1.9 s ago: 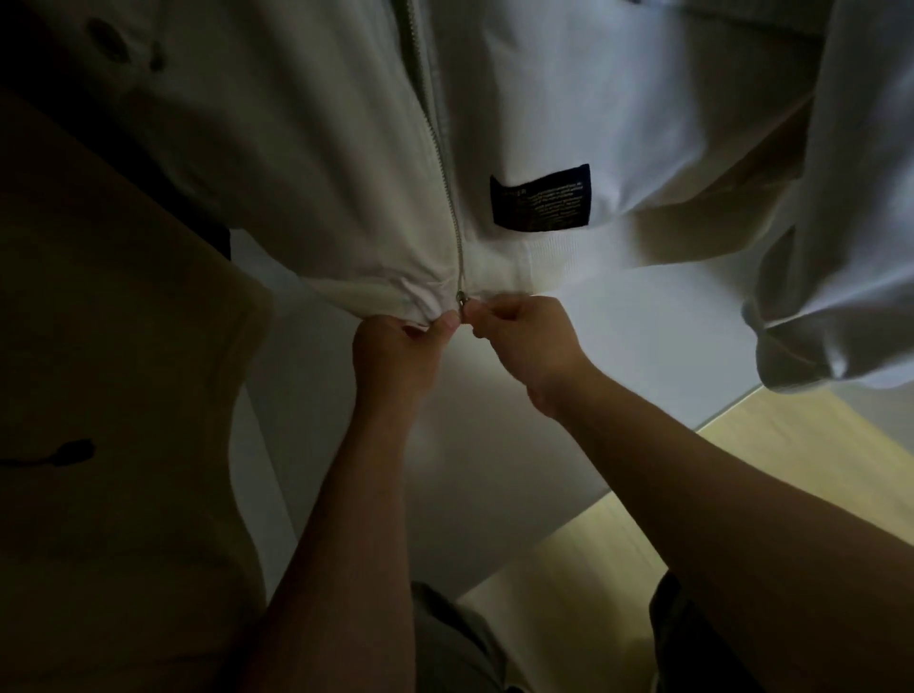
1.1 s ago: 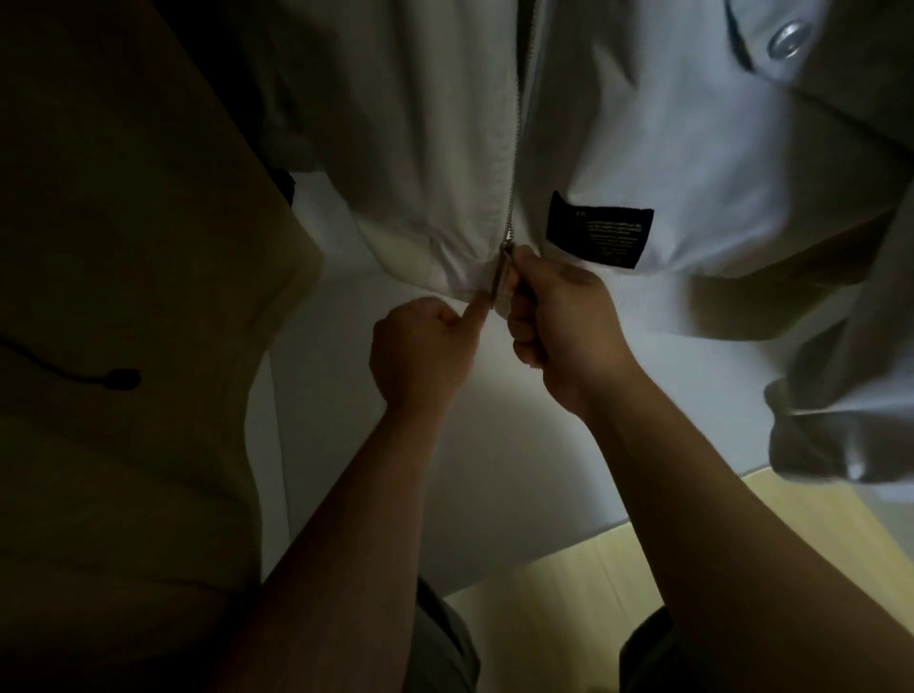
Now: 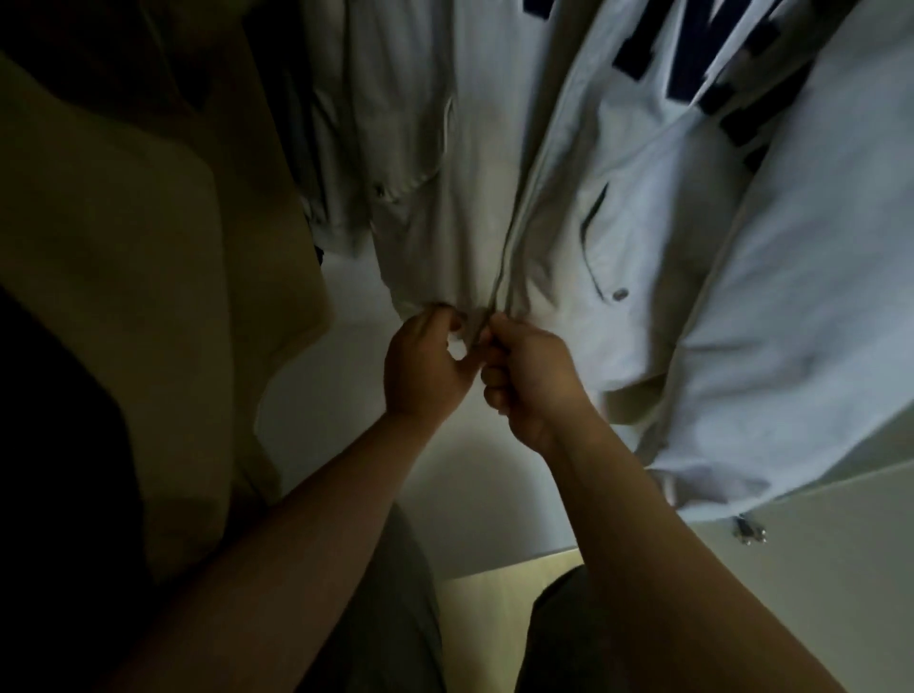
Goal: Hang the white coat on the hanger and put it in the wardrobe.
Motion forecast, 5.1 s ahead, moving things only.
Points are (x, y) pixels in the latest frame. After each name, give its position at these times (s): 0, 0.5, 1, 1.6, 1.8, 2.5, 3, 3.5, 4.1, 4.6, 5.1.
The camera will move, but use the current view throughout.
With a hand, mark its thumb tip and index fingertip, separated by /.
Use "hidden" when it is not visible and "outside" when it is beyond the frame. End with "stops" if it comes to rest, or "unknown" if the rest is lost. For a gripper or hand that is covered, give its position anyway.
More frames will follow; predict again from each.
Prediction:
white RUNNER jacket: (550, 143) (592, 122) (622, 68) (693, 14) (718, 11) (677, 19) (658, 35) (694, 21) (675, 102) (663, 86) (729, 27)
left hand: (489, 332)/(461, 331) (496, 301)/(476, 316) (524, 226)/(493, 254) (524, 136)/(540, 87) outside (590, 189)/(540, 171) (599, 78)/(535, 132) outside unknown
right hand: (496, 320)/(483, 340) (520, 256)/(523, 274) (559, 137)/(551, 158) (605, 83)/(598, 110) (601, 79)/(597, 115) (615, 52)/(609, 81) outside outside unknown

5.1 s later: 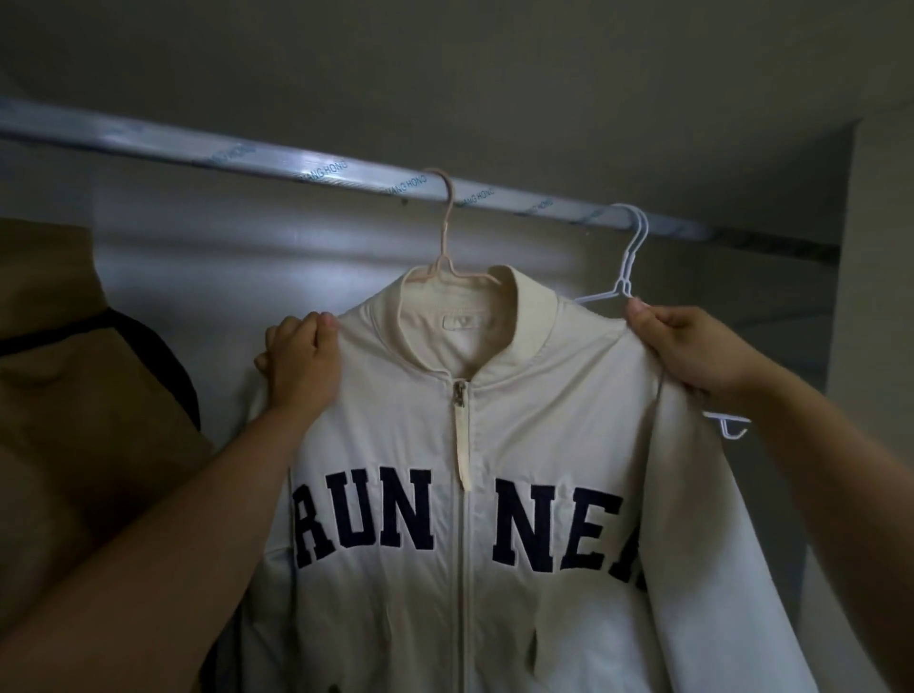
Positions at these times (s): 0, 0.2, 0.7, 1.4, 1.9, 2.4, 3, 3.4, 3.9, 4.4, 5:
white RUNNER jacket: (471, 557) (452, 561) (439, 564) (448, 568) (448, 551) (447, 559) (446, 569) (451, 574) (457, 578) (457, 569) (449, 567)
left hand: (321, 318)/(331, 345) (316, 313)/(312, 352) (302, 309)/(285, 337) (365, 298)/(373, 310) (374, 275)/(368, 304) (365, 268)/(352, 318) (259, 306)/(268, 356) (252, 348)/(250, 408) (237, 419)/(235, 422) (264, 392)/(264, 382) (286, 352)/(303, 353)
right hand: (625, 306)/(628, 357) (623, 329)/(639, 361) (648, 384)/(659, 411) (538, 330)/(551, 302) (526, 259)/(524, 281) (514, 279)/(534, 304) (570, 321)/(596, 337) (628, 355)/(659, 376) (650, 375)/(677, 402) (645, 391)/(673, 388) (664, 363)/(682, 396)

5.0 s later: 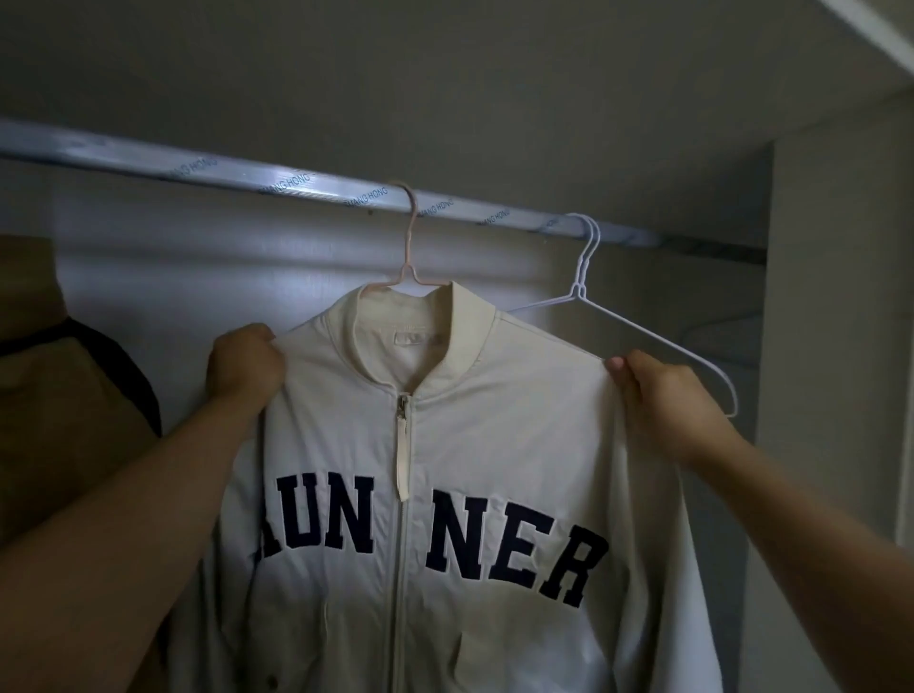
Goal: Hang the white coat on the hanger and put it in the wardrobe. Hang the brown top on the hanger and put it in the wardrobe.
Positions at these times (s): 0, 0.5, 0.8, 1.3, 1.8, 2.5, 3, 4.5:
white RUNNER jacket: (421, 564) (420, 563) (421, 553) (412, 565) (392, 563) (258, 616) (163, 459) (163, 459)
pink wire hanger: (408, 314) (407, 313) (412, 310) (406, 313) (386, 298) (206, 287) (182, 261) hidden
white wire hanger: (580, 339) (580, 339) (580, 339) (580, 339) (580, 339) (580, 339) (579, 345) (818, 571)
left hand: (254, 358)/(272, 360) (302, 314)/(309, 338) (307, 304)/(312, 323) (306, 309)/(318, 320) (390, 231)/(399, 258) (259, 193)/(231, 163) (549, 311)/(531, 289) (840, 520)/(785, 513)
right hand: (612, 360)/(630, 390) (543, 328)/(549, 334) (541, 313)/(551, 340) (534, 326)/(546, 349) (483, 353)/(478, 368) (287, 299)/(303, 378) (677, 352)/(680, 343) (882, 573)/outside

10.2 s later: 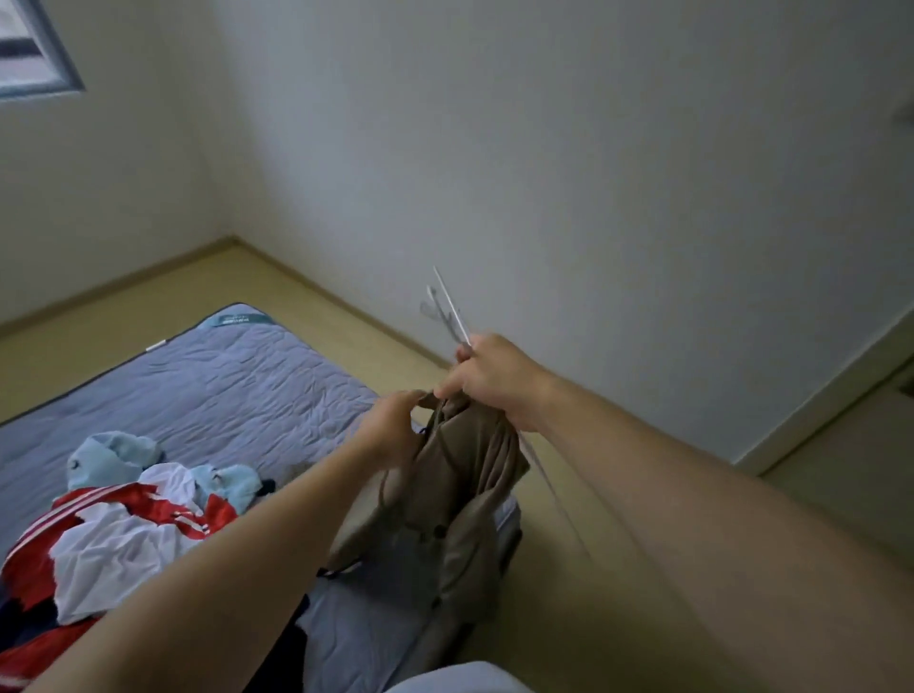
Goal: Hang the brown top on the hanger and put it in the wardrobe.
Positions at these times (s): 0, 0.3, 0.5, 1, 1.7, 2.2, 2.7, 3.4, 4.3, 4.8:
white wire hanger: (497, 393) (626, 347) (731, 336) (865, 420) (872, 361) (859, 361) outside outside outside outside
brown hooded top: (436, 500) (520, 476) (570, 470) (695, 467) (749, 468) (734, 458) (781, 479) outside outside outside
left hand: (428, 432)/(432, 405) (495, 411)/(496, 419) (530, 348)/(541, 358) (758, 301)/(760, 284) (829, 281)/(902, 276) (740, 271)/(702, 302) (664, 370)/(673, 371) (800, 394)/(810, 399) outside outside
right hand: (440, 396)/(459, 374) (556, 331)/(578, 325) (672, 319)/(688, 344) (834, 407)/(823, 414) (784, 365)/(814, 337) (799, 324)/(823, 345) outside outside outside outside

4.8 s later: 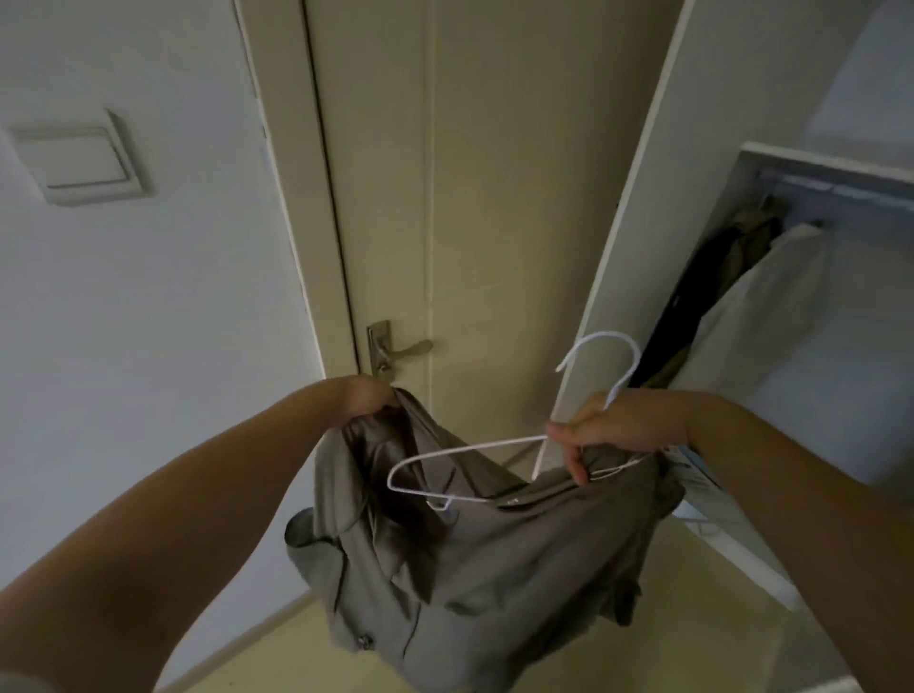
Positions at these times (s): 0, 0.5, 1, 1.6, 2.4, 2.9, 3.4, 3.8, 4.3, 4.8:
white wire hanger: (564, 457) (616, 426) (717, 368) (747, 265) (866, 143) (810, 208) (818, 249) (844, 240) (826, 264) (832, 277)
brown hooded top: (486, 557) (562, 515) (673, 424) (721, 343) (739, 284) (744, 300) (780, 323) (797, 316) (783, 342) (766, 326)
left hand: (398, 404)/(396, 416) (579, 366)/(567, 388) (696, 334)/(680, 340) (733, 224)/(721, 238) (858, 113)/(852, 132) (811, 165)/(810, 177) (817, 206)/(774, 213) (839, 200)/(794, 217) (822, 222)/(787, 234) (836, 236)/(803, 255)
right hand: (543, 425)/(579, 481) (618, 365)/(617, 421) (709, 348)/(701, 351) (801, 297)/(807, 252) (817, 306)/(797, 333) outside/(903, 295) outside outside outside outside

